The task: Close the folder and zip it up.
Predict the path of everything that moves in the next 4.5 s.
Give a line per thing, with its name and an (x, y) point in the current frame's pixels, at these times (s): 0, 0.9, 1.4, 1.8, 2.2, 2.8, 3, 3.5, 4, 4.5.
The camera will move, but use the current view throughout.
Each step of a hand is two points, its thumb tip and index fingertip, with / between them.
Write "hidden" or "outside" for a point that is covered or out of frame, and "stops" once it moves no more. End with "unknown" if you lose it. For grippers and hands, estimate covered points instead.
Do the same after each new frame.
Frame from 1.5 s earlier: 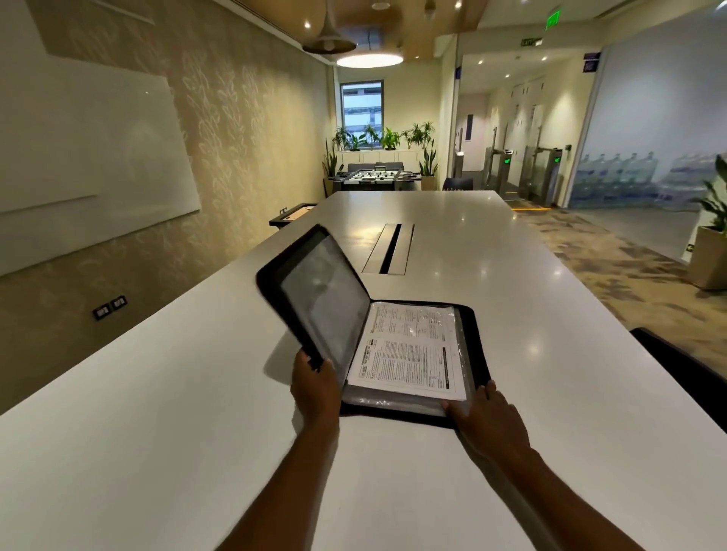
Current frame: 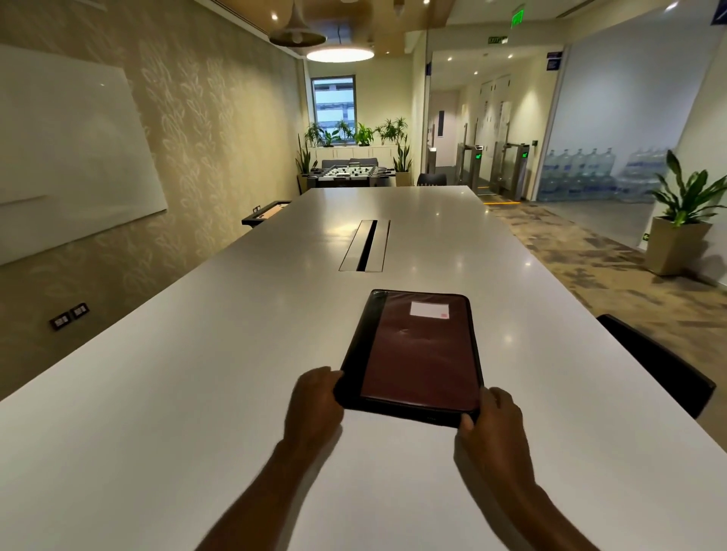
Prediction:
left hand: (328, 398)/(348, 386) (302, 401)/(315, 405) (291, 396)/(313, 395) (294, 394)/(312, 397) (378, 389)/(383, 373) (472, 411)/(471, 384) (469, 407)/(470, 382) (468, 411)/(469, 387) (479, 377)/(472, 375) (479, 338)/(476, 334)
right hand: (471, 422)/(469, 413) (321, 404)/(322, 410) (376, 417)/(373, 419) (477, 435)/(470, 440) (490, 425)/(483, 436) (495, 421)/(496, 437) (499, 407)/(496, 418) (493, 373)/(496, 384) (492, 342)/(498, 357) (475, 358)/(487, 369)

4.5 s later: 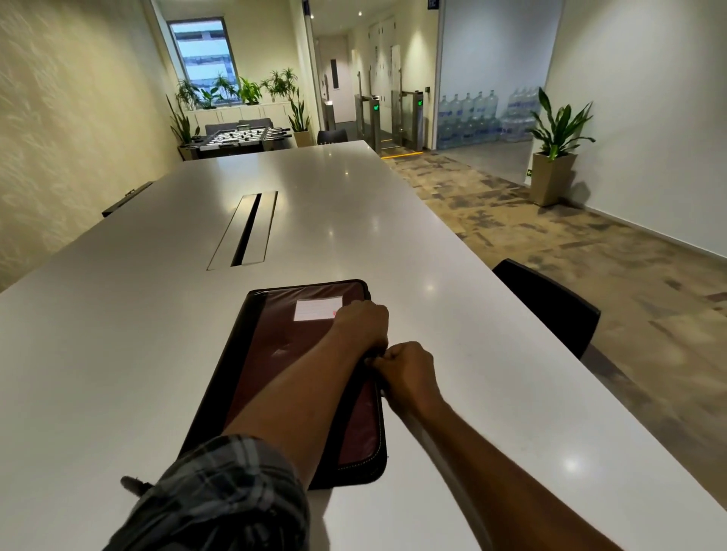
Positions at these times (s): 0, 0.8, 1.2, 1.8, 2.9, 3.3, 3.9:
maroon zip folder with black trim: (295, 377) (300, 375) (303, 381) (300, 446) (304, 450) (305, 439) (316, 438)
left hand: (376, 336)/(372, 331) (379, 297)/(367, 295) (270, 319)/(239, 334) (245, 380)/(216, 407) (384, 341)/(377, 329) (362, 317)/(363, 315) (283, 326)/(288, 327)
right hand: (372, 365)/(385, 382) (364, 358)/(380, 369) (362, 351)/(380, 366) (375, 410)/(391, 419) stops

